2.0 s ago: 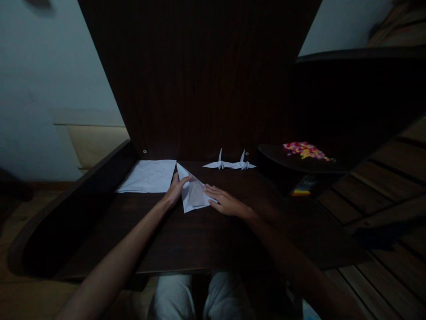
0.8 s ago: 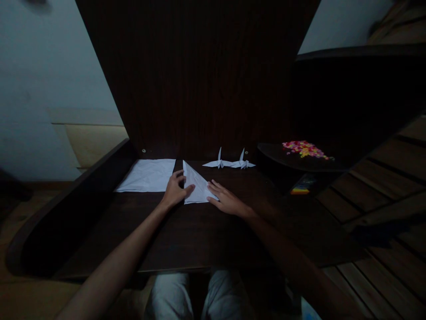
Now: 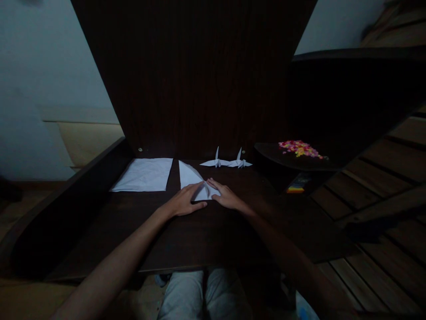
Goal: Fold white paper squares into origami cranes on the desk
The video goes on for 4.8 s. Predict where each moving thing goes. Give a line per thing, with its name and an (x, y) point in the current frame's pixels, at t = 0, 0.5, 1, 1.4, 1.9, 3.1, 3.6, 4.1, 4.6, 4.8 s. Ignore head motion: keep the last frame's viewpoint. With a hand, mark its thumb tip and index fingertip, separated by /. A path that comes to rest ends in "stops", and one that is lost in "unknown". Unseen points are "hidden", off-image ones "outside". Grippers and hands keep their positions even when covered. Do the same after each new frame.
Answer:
left hand: (206, 204)/(205, 183) (207, 208)/(210, 190) (207, 209)/(211, 194) (207, 209)/(209, 200) (192, 191)/(187, 197) (201, 200)/(201, 186) (201, 202)/(197, 176) (196, 198)/(197, 177) (184, 175)/(189, 171) (179, 172)/(186, 170)
right hand: (212, 196)/(205, 180) (212, 197)/(205, 181) (213, 194)/(206, 181) (211, 204)/(205, 191) (210, 204)/(205, 191) (214, 189)/(213, 172) (208, 198)/(205, 177) (206, 206)/(198, 191) (207, 200)/(202, 181) (207, 199)/(203, 181)

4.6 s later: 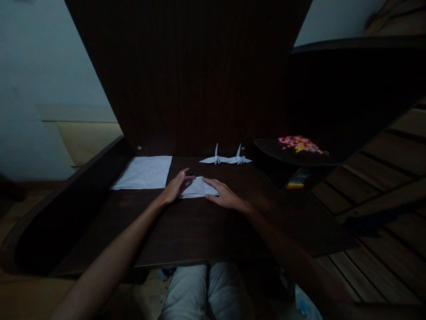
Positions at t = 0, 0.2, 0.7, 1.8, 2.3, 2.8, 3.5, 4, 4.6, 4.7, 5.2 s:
white folded origami paper: (199, 188) (198, 188) (200, 187) (197, 179) (200, 182) (202, 188) stops
left hand: (183, 172)/(189, 168) (179, 169)/(186, 167) (185, 174)/(192, 168) (189, 185)/(194, 184) (201, 185)/(199, 185) (193, 189)/(189, 179) (196, 201)/(201, 199) (202, 204)/(202, 194) (206, 207)/(209, 190) (206, 208)/(210, 193) (207, 211)/(211, 193)
right hand: (206, 197)/(202, 178) (207, 195)/(202, 178) (207, 193)/(203, 177) (213, 178)/(209, 172) (211, 182)/(212, 175) (210, 186)/(209, 186) (210, 189)/(208, 185) (210, 193)/(206, 185) (211, 190)/(206, 183) (214, 189)/(205, 182) (210, 195)/(203, 183)

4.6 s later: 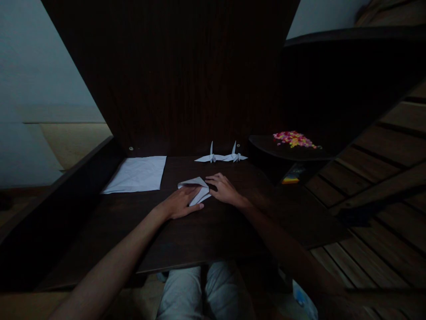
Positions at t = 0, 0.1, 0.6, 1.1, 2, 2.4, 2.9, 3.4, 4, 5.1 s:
white folded origami paper: (198, 189) (198, 190) (197, 190) (195, 188) (196, 191) (197, 191) (196, 190) (201, 178) (200, 180) (208, 194)
left hand: (202, 208)/(205, 189) (203, 208)/(206, 192) (204, 211)/(208, 192) (200, 211)/(202, 197) (195, 197)/(198, 184) (199, 200)/(199, 183) (194, 183)/(189, 171) (192, 180)/(192, 175) (190, 177)/(189, 175) (198, 190)/(198, 178)
right hand: (207, 189)/(202, 182) (210, 188)/(201, 181) (207, 194)/(199, 183) (209, 191)/(199, 186) (205, 192)/(198, 185) (204, 192)/(199, 181) (204, 186)/(203, 173) (209, 181)/(206, 179) (209, 179)/(209, 171) (211, 173)/(207, 180)

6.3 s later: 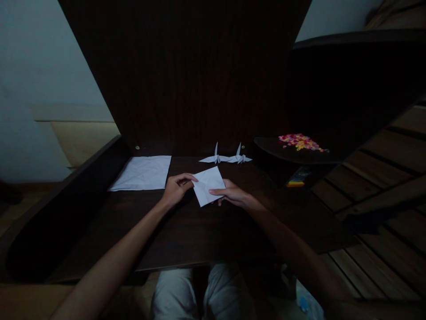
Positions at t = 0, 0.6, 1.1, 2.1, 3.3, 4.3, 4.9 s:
white folded origami paper: (208, 186) (210, 183) (209, 182) (197, 182) (197, 186) (207, 181) (196, 186)
left hand: (197, 183)/(197, 182) (199, 183)/(198, 178) (193, 185)/(196, 178) (178, 166)/(189, 166) (185, 172)/(182, 174) (192, 178)/(188, 170) (190, 184)/(184, 167)
right hand: (209, 194)/(206, 188) (212, 182)/(210, 183) (215, 181)/(214, 184) (220, 173)/(217, 178) unknown

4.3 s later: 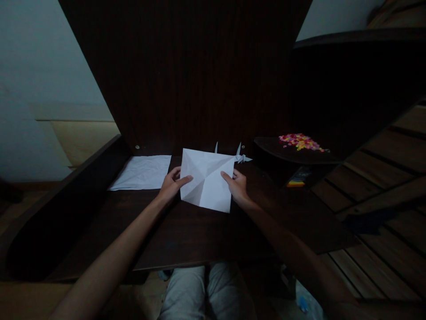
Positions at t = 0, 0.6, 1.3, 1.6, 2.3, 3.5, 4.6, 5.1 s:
white folded origami paper: (206, 180) (196, 186) (194, 188) (193, 190) (195, 188) (200, 190) stops
left hand: (192, 177)/(188, 170) (190, 184)/(184, 167) (185, 185)/(183, 185) (183, 184)/(182, 180) (197, 188)/(196, 184) (206, 208)/(211, 194) (199, 197)/(193, 205) (199, 196)/(201, 183)
right hand: (221, 173)/(222, 170) (208, 187)/(206, 189) (208, 191)/(201, 186) (205, 204)/(200, 190) (204, 203)/(199, 186) (211, 194)/(202, 182) (212, 190)/(204, 178) (205, 204)/(202, 181)

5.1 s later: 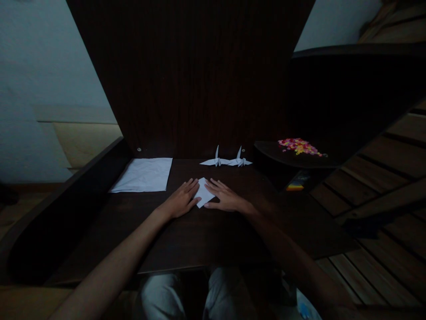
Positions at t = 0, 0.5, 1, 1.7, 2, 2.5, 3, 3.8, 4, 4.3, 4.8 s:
white folded origami paper: (202, 192) (203, 192) (204, 195) (206, 202) (203, 203) (198, 194) (208, 190) (204, 185) (202, 188) (200, 182) (205, 187)
left hand: (200, 199)/(202, 186) (202, 205)/(200, 187) (204, 197)/(198, 176) (202, 187)/(201, 189) (200, 185)/(201, 186) (193, 177)/(194, 181) (205, 194)/(205, 193) (200, 185)/(200, 184) (199, 183)/(199, 181) (195, 179)/(195, 177) (194, 186)/(191, 191)
right hand: (206, 207)/(203, 184) (207, 197)/(207, 182) (212, 189)/(214, 173) (211, 191)/(212, 181) (210, 193)/(210, 182) (213, 184)/(214, 187) (219, 178)/(221, 179) (211, 187)/(211, 186) (210, 190)/(209, 187) (211, 186)/(212, 189) (215, 186)/(216, 187)

